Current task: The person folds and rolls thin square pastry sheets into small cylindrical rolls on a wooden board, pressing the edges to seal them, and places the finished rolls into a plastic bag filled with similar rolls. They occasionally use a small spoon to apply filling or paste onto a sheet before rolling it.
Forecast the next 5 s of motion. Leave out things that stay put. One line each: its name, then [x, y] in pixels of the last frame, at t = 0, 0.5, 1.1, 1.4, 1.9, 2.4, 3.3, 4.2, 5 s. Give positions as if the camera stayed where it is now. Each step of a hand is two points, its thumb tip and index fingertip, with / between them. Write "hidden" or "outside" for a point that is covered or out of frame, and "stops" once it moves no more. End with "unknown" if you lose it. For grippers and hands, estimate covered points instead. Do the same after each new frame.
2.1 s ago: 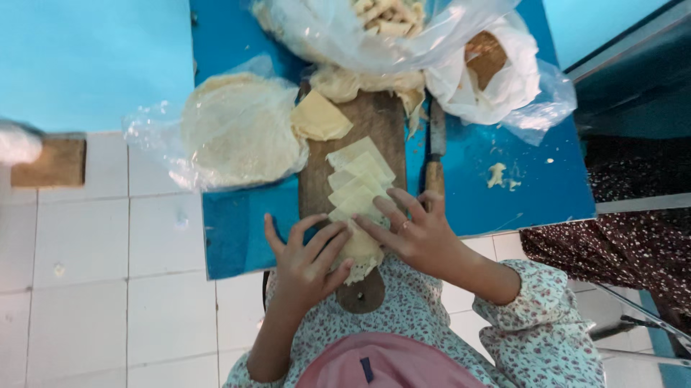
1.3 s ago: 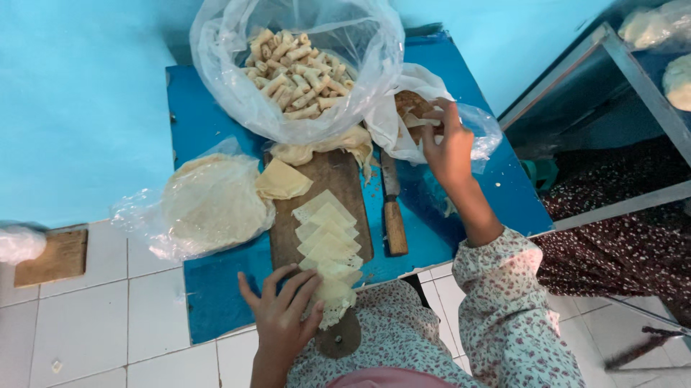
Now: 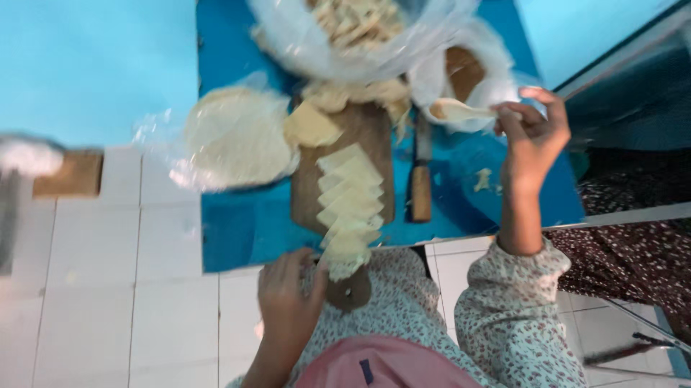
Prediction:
small white plastic spoon: [462, 111] [378, 251] [372, 267] [377, 269] [452, 99] stops
thin square pastry sheet: [345, 258] [354, 263] [354, 262] [353, 262] [355, 258] [361, 258] [354, 255] stops
left hand: [323, 266]/[311, 255] [337, 270]/[327, 263] [337, 266]/[326, 258] [337, 268]/[326, 258] [350, 279]/[347, 265] [353, 285]/[352, 268] [355, 285]/[351, 266] [349, 277]/[347, 260] [341, 285]/[348, 257]
right hand: [502, 111]/[524, 96] [415, 237]/[427, 219] [419, 311]/[425, 297] [437, 315]/[438, 303] [514, 130]/[541, 110] [385, 275]/[399, 251] [366, 284]/[377, 261] [367, 280]/[367, 256] [369, 276]/[371, 254]

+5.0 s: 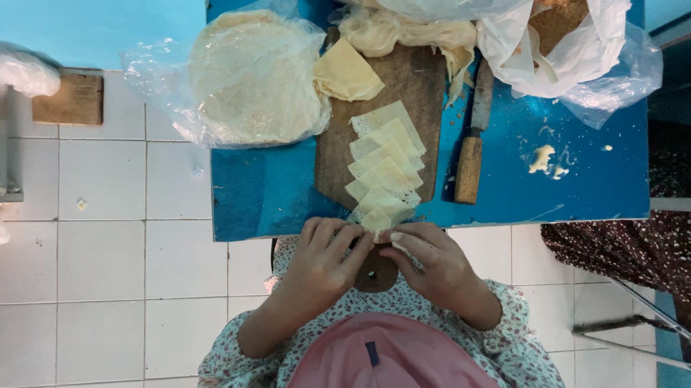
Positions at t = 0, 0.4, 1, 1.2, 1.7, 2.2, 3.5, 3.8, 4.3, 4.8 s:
small white plastic spoon: [536, 46] [536, 46] [536, 46] [536, 46] [536, 46] [536, 46] [536, 46] [536, 46] [573, 14] [583, 9]
left hand: [357, 261]/[368, 232] [358, 257]/[370, 229] [367, 259]/[372, 246] [366, 255]/[371, 242] [373, 252]/[371, 239] [368, 244]/[368, 214] [360, 233]/[356, 206] [364, 230]/[362, 205] [364, 227]/[364, 203] [359, 228]/[359, 205]
right hand: [387, 253]/[396, 233] [385, 248]/[393, 240] [393, 255]/[400, 235] [397, 251]/[398, 237] [389, 250]/[401, 246] [395, 252]/[400, 244] [614, 7]/outside [517, 76]/[561, 33] [568, 41]/outside [564, 40]/outside

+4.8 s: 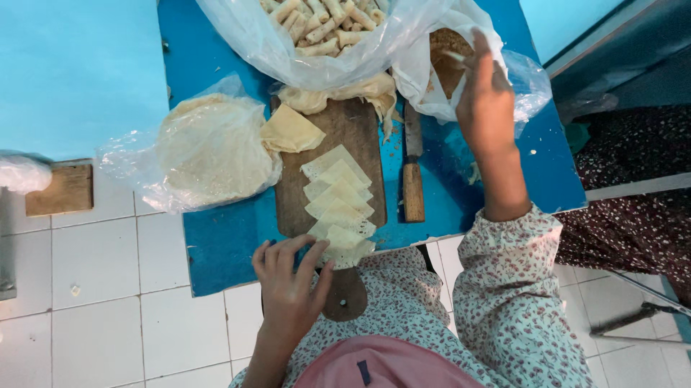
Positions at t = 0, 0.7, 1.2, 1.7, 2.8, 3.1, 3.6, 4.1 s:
small white plastic spoon: [459, 58] [477, 68] [472, 74] [437, 136] [365, 256] [367, 252] [441, 116] [441, 116]
left hand: [329, 262]/[324, 242] [321, 261]/[306, 243] [330, 262]/[315, 254] [332, 256]/[314, 253] [330, 260]/[311, 245] stops
right hand: [471, 75]/[476, 33] [505, 68]/[538, 36] [498, 68]/[529, 43] [476, 129]/[506, 101] [417, 259]/[429, 260] [421, 253]/[439, 256] [449, 174]/[492, 153] [372, 257]/[382, 236]

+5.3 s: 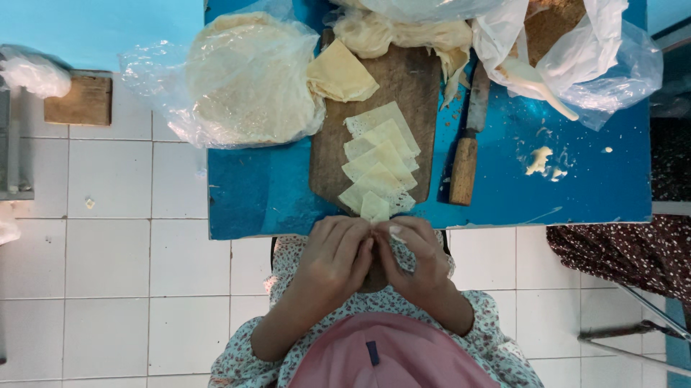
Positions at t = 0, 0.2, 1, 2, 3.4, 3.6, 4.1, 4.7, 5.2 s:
thin square pastry sheet: [375, 213] [374, 213] [376, 214] [376, 211] [373, 223] [373, 223] [375, 223] [373, 204] [429, 210]
thin square pastry sheet: [385, 196] [385, 196] [385, 196] [385, 196] [385, 196] [385, 196] [385, 196] [385, 196] [373, 210]
left hand: [370, 243]/[369, 223] [366, 245]/[369, 223] [365, 246]/[368, 223] [368, 241]/[369, 218] [359, 250]/[366, 232] [360, 245]/[366, 230] [359, 232]/[367, 222] [356, 222]/[357, 184] [361, 220]/[362, 183]
right hand: [379, 235]/[397, 224] [389, 241]/[398, 226] [385, 229]/[407, 199] [385, 231]/[404, 206] [383, 241]/[390, 206] [381, 245]/[387, 220] [388, 234]/[393, 228] [389, 222]/[390, 199] [434, 213]/[445, 210]

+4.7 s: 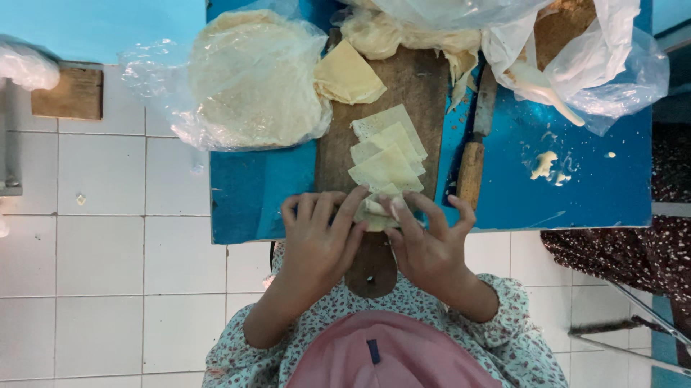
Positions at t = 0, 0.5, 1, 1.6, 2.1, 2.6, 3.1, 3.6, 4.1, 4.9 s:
small white plastic spoon: [544, 89] [544, 89] [544, 89] [544, 89] [544, 89] [544, 89] [540, 86] [557, 65] [565, 32] [577, 38]
thin square pastry sheet: [378, 207] [436, 214] hidden hidden hidden hidden hidden hidden hidden hidden
thin square pastry sheet: [379, 219] [387, 212] [384, 210] [385, 208] [389, 187] stops
left hand: [361, 224]/[362, 187] [365, 223]/[368, 186] [367, 218]/[357, 194] [363, 208]/[377, 188] [367, 190]/[363, 163] [360, 206]/[343, 178] [357, 206]/[349, 188] [357, 203]/[349, 182] [357, 199]/[352, 190] [359, 201]/[356, 183]
right hand: [393, 224]/[395, 202] [441, 218]/[453, 216] [553, 118]/[588, 103] [404, 204]/[412, 181] [436, 164]/[452, 149] [552, 67]/[581, 31] [545, 107]/[569, 76] [562, 95]/[584, 72] [587, 47]/[590, 12] [617, 43]/[652, 11]

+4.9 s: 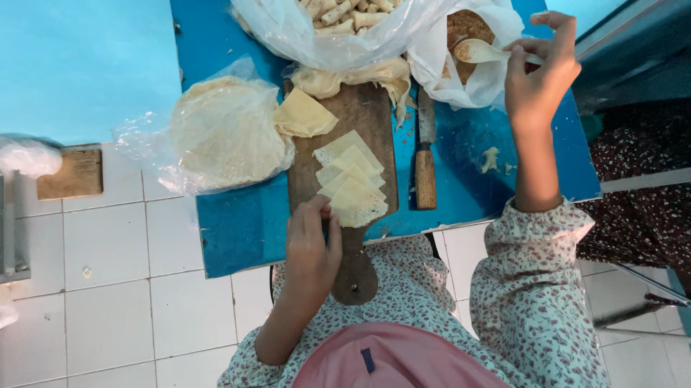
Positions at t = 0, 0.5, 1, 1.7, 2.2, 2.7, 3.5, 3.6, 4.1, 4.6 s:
small white plastic spoon: [489, 53] [401, 184] [372, 215] [447, 67] stops
left hand: [336, 218]/[329, 202] [334, 216]/[323, 198] [336, 219]/[324, 197] [338, 228]/[340, 208] [341, 226]/[338, 207] [341, 235]/[343, 220] [345, 231]/[342, 213] [344, 234]/[344, 215] [339, 243]/[347, 217] [334, 231]/[343, 212]
right hand: [523, 51]/[538, 24] [433, 175]/[445, 155] [408, 234]/[404, 235] [436, 154]/[464, 119] [379, 223]/[389, 195] [388, 216]/[393, 185] [355, 224]/[375, 203] [356, 228]/[373, 206] [363, 240]/[369, 217] [358, 229]/[362, 211]

